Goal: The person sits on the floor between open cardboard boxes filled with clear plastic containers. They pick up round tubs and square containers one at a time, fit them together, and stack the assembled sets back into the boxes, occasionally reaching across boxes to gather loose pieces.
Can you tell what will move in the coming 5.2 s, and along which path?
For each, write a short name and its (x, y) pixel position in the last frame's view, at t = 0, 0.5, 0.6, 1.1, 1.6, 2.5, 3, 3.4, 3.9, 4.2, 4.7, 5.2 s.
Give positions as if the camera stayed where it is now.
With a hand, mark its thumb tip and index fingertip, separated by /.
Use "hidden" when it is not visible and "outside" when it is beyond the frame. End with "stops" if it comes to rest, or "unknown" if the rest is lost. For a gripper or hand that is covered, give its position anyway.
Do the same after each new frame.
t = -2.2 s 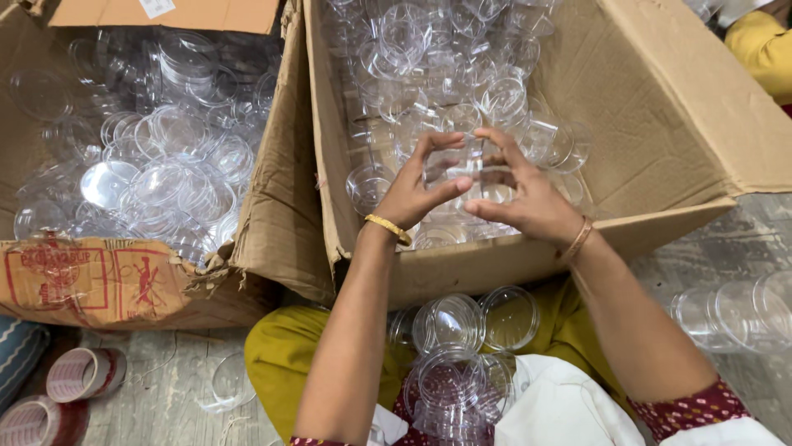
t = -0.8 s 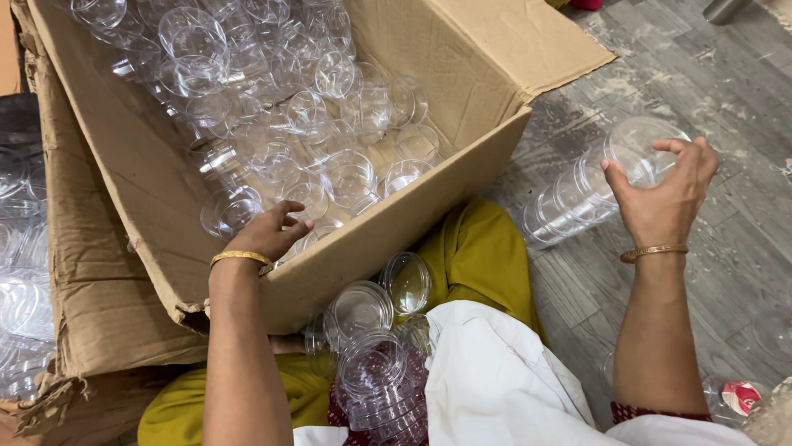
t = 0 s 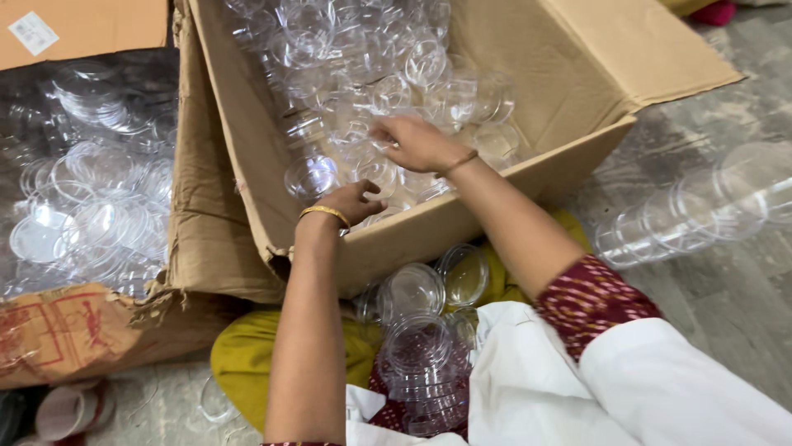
clear round plastic tub: hidden hidden hidden hidden hidden (352, 117) (354, 129) (356, 105) (319, 140) (316, 141) (319, 137) (345, 139)
clear round plastic lid: hidden hidden hidden hidden hidden hidden hidden (425, 341) (425, 341) (430, 314) (417, 222) (359, 134)
left hand: (386, 207)/(376, 190) (389, 208)/(379, 189) (388, 214)/(379, 190) (390, 207)/(380, 188) (391, 204)/(382, 189) (363, 140)/(354, 126) (361, 174)/(333, 154) (333, 89)/(311, 73) (262, 123)/(283, 122) (262, 121)/(280, 119) (270, 121)/(283, 110) (324, 114)/(336, 116)
right hand: (380, 148)/(372, 131) (404, 179)/(393, 167) (397, 170)/(388, 158) (397, 168)/(388, 157) (401, 174)/(393, 162) (400, 157)/(380, 141) (387, 137)/(386, 132) (382, 109)/(380, 104) (419, 319)/(392, 277) (419, 292)/(406, 279) (421, 175)/(416, 155) (367, 157)/(377, 135)

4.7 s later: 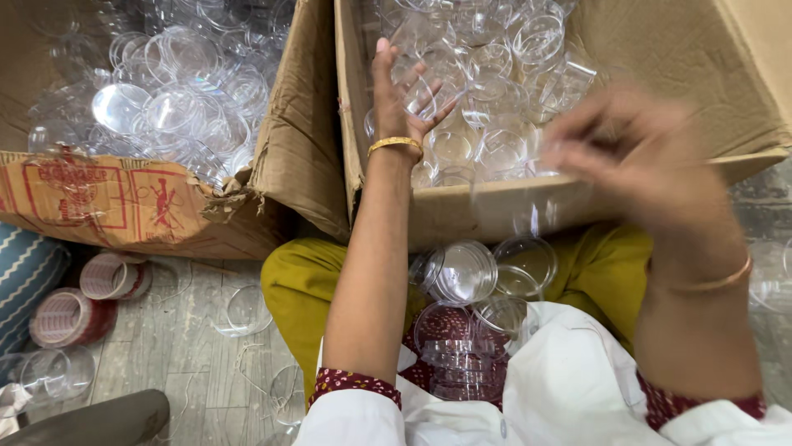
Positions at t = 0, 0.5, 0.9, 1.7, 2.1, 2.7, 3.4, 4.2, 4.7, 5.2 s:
clear round plastic tub: (421, 87) (443, 97) (460, 108) (446, 107) (443, 110) (458, 94) (460, 97) outside outside outside
clear round plastic lid: (526, 198) (470, 93) (484, 106) (469, 107) (466, 109) (489, 93) (488, 94) outside outside outside
left hand: (386, 53)/(390, 49) (437, 63)/(437, 71) (457, 83)/(444, 73) (430, 68)/(440, 77) (426, 70)/(440, 83) (461, 85)/(451, 53) (464, 90)/(451, 45) (474, 158)/(463, 127) (465, 164)/(456, 144) (464, 164)/(456, 144)
right hand: (548, 150)/(550, 128) (468, 120)/(484, 101) (472, 114)/(471, 108) (455, 155)/(467, 70) (455, 158)/(465, 70) (474, 141)/(495, 45) (475, 144)/(484, 58) (751, 189)/outside outside outside

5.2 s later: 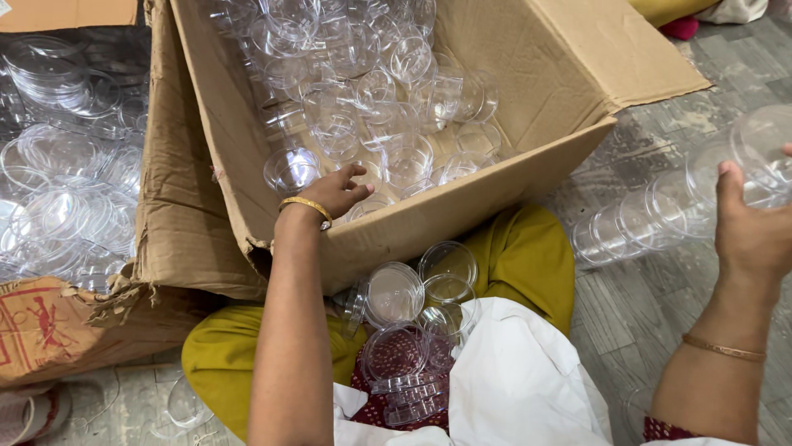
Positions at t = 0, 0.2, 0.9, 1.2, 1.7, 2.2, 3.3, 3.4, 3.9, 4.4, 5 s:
stack of clear lidded tubs: (637, 221) (637, 221) (642, 219) (641, 220) (643, 218) (640, 222) (692, 160) (677, 129) (677, 129) hidden hidden
left hand: (372, 188)/(362, 171) (372, 189)/(362, 171) (373, 188)/(363, 171) (373, 188)/(363, 171) (372, 190)/(362, 168) (372, 192)/(363, 173) (366, 201)/(353, 178) (365, 201)/(352, 180) (361, 203)/(348, 182) (360, 205)/(347, 185) (368, 199)/(352, 177)
right hand: (731, 195)/(773, 177) (738, 192)/(766, 188) (717, 193)/(740, 209) (720, 191)/(725, 190) (693, 190)/(745, 186) (651, 248)/(754, 256) (624, 206)/(671, 208) (635, 196)/(674, 199) (641, 156)/(651, 146) (641, 121)/(640, 115) (627, 124)/(611, 118)

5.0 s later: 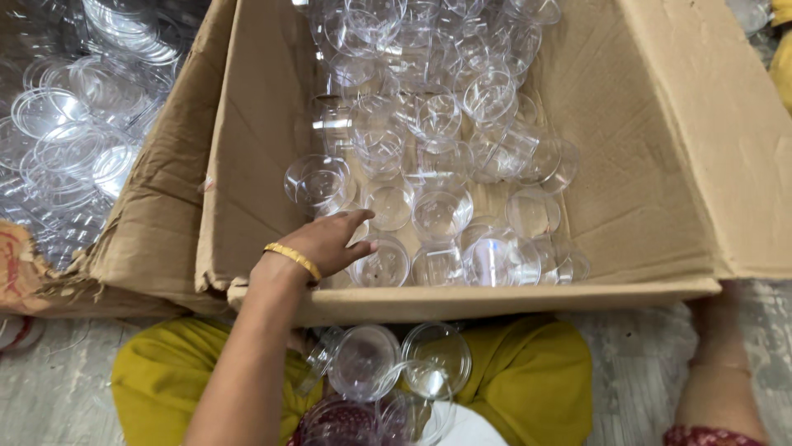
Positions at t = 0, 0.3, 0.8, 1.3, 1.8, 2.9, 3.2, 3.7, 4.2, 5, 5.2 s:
bunch of loose clear tubs: hidden hidden (406, 44) (406, 44) (406, 44) (388, 126) (430, 224) (406, 236) stops
left hand: (375, 245)/(370, 211) (385, 248)/(380, 213) (394, 240)/(392, 207) (386, 192)/(380, 173) (349, 58)/(332, 28) (333, 90)/(353, 83) (404, 173)/(424, 171) (360, 81)/(385, 73) (366, 136)/(352, 101) (386, 166)/(400, 153) (387, 176)/(399, 169)
right hand: (725, 251)/(706, 234) (625, 334)/(621, 316) (514, 295)/(508, 266) (418, 169)/(418, 121) (438, 34)/outside (413, 36)/(398, 69) (425, 116)/(419, 110) (550, 22)/(550, 31) (507, 70)/(558, 50) (424, 141)/(427, 148) (440, 159)/(436, 172)

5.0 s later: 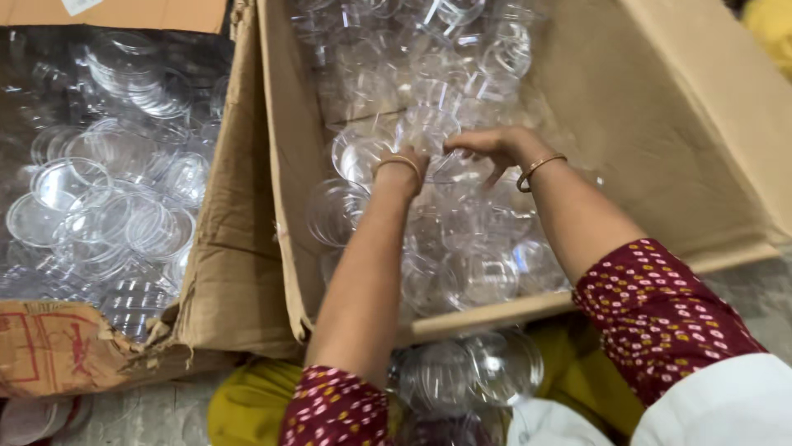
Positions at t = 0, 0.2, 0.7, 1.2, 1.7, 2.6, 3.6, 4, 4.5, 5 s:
clear round plastic tub: hidden (440, 172) (403, 159) (378, 169) (463, 195) (370, 143) (370, 138) (372, 143) (366, 142) (372, 145)
clear round plastic lid: hidden hidden hidden hidden hidden (504, 370) (504, 370) (504, 370) (499, 371) (488, 183)
left hand: (411, 179)/(421, 165) (419, 190)/(427, 181) (403, 156)/(395, 160) (392, 174)/(359, 159) (437, 201)/(435, 159) (318, 127)/(324, 93) (333, 125)/(332, 93) (332, 134)/(335, 98) stops
right hand: (447, 150)/(446, 156) (468, 165)/(461, 177) (468, 190)/(455, 183) (475, 194)/(463, 186) (473, 182)/(450, 167) (475, 278)/(471, 278) (482, 368)/(462, 343) (487, 384)/(486, 336) (468, 405)/(465, 332) (439, 213)/(472, 99)

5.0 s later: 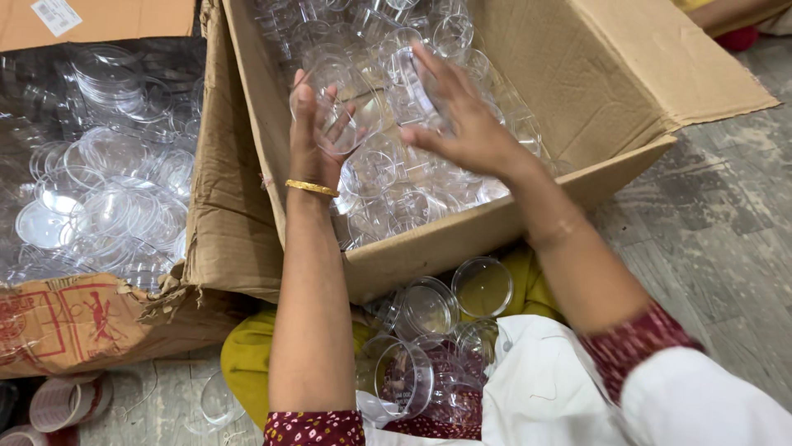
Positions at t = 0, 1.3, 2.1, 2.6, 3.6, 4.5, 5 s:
clear round plastic tub: (339, 107) (368, 143) (369, 145) (386, 126) (650, 270) (641, 279) (641, 279)
clear round plastic lid: (423, 92) (394, 135) (395, 137) (416, 122) (654, 262) (648, 275) (648, 275)
left hand: (301, 94)/(300, 72) (363, 109)/(371, 110) (371, 112)/(374, 107) (386, 114)/(372, 71) (361, 123)/(365, 116) (374, 126)/(380, 127) (379, 130)/(384, 133)
right hand: (397, 142)/(410, 43) (397, 180)/(394, 93) (399, 183)/(393, 100) (400, 128)/(414, 77) (619, 259)/(674, 246) (479, 330)/(471, 295) (434, 311)/(425, 308)

